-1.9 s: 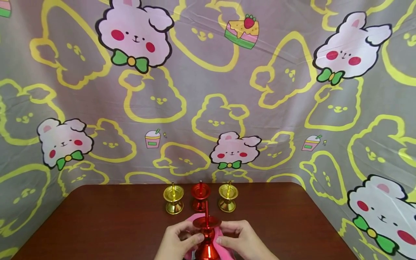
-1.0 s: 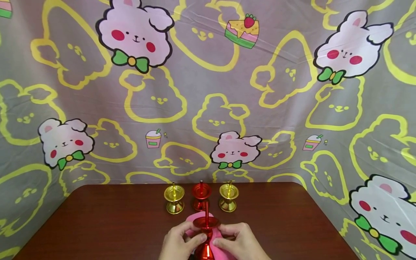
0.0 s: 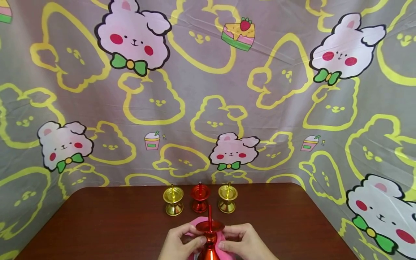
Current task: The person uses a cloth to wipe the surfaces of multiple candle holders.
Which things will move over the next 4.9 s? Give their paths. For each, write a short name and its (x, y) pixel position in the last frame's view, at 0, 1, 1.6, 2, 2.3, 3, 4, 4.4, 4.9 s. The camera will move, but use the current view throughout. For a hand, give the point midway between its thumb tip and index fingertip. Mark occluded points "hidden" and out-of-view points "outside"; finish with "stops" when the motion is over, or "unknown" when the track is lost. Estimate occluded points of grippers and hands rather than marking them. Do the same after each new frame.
pink cloth: (217, 239) (215, 236) (216, 229) (218, 237) (217, 239) (217, 235) (217, 242) (217, 241) (216, 237)
right hand: (217, 239) (211, 238) (210, 234) (215, 239) (214, 244) (212, 239) (216, 245) (214, 247) (213, 242)

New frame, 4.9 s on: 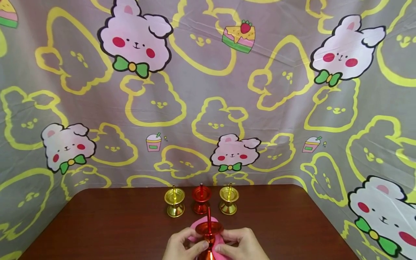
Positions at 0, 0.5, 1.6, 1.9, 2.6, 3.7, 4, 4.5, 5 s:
pink cloth: (216, 239) (217, 232) (217, 240) (217, 239) (217, 229) (215, 240) (214, 237) (216, 230) (217, 232)
left hand: (206, 243) (207, 237) (206, 242) (206, 242) (207, 234) (204, 244) (203, 241) (205, 234) (204, 236)
right hand: (213, 244) (211, 240) (215, 243) (214, 242) (211, 234) (213, 244) (211, 240) (209, 235) (213, 234)

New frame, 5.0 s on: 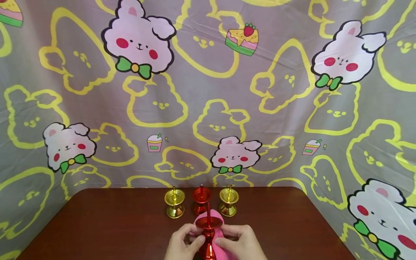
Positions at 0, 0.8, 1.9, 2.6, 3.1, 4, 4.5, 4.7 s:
right hand: (214, 236) (211, 244) (217, 237) (213, 240) (212, 238) (218, 239) (213, 243) (212, 242)

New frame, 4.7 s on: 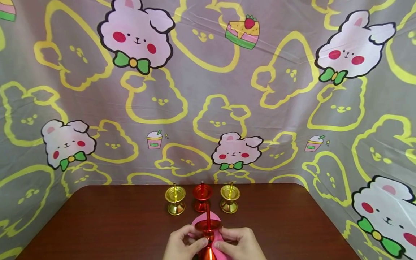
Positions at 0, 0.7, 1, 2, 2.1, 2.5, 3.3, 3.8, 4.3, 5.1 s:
red candle holder: (209, 235) (209, 233) (211, 235) (210, 234) (210, 234) (209, 231) (207, 230) (204, 231) (192, 229) (147, 208)
pink cloth: (217, 235) (218, 228) (220, 235) (219, 233) (219, 231) (220, 228) (220, 227) (218, 231) (219, 231) (236, 234)
left hand: (206, 239) (208, 237) (207, 237) (207, 237) (208, 236) (208, 235) (207, 233) (203, 231) (189, 227) (144, 209)
right hand: (213, 239) (212, 236) (217, 236) (213, 239) (213, 238) (213, 235) (214, 233) (217, 229) (225, 227) (246, 231)

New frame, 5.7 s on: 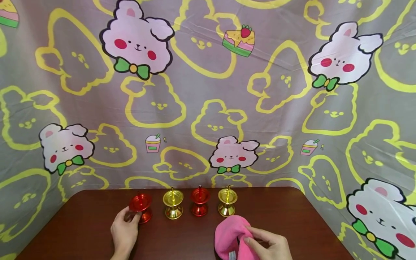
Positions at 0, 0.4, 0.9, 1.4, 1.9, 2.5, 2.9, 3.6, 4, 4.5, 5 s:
gold candle holder: (173, 204) (173, 204) (173, 204) (173, 204) (174, 201) (174, 203) (179, 213) (208, 244) stops
pink cloth: (234, 237) (233, 237) (232, 237) (231, 240) (230, 241) (230, 240) (228, 239) (227, 231) (219, 228) (218, 228) (217, 225)
left hand: (135, 210) (132, 211) (148, 211) (168, 207) (170, 204) (173, 206) (179, 214) (204, 248) (207, 248) (209, 251) (210, 254)
right hand: (245, 236) (244, 236) (244, 237) (242, 241) (242, 243) (241, 243) (240, 241) (235, 224) (223, 235) (221, 244) (219, 241)

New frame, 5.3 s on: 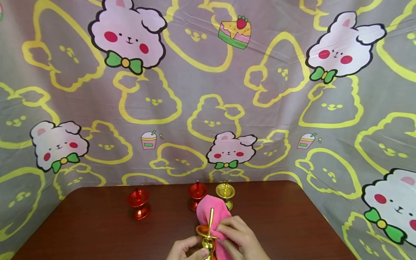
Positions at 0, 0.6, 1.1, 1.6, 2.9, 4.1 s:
pink cloth: (216, 219) (215, 216) (211, 219) (206, 222) (223, 221) (209, 223)

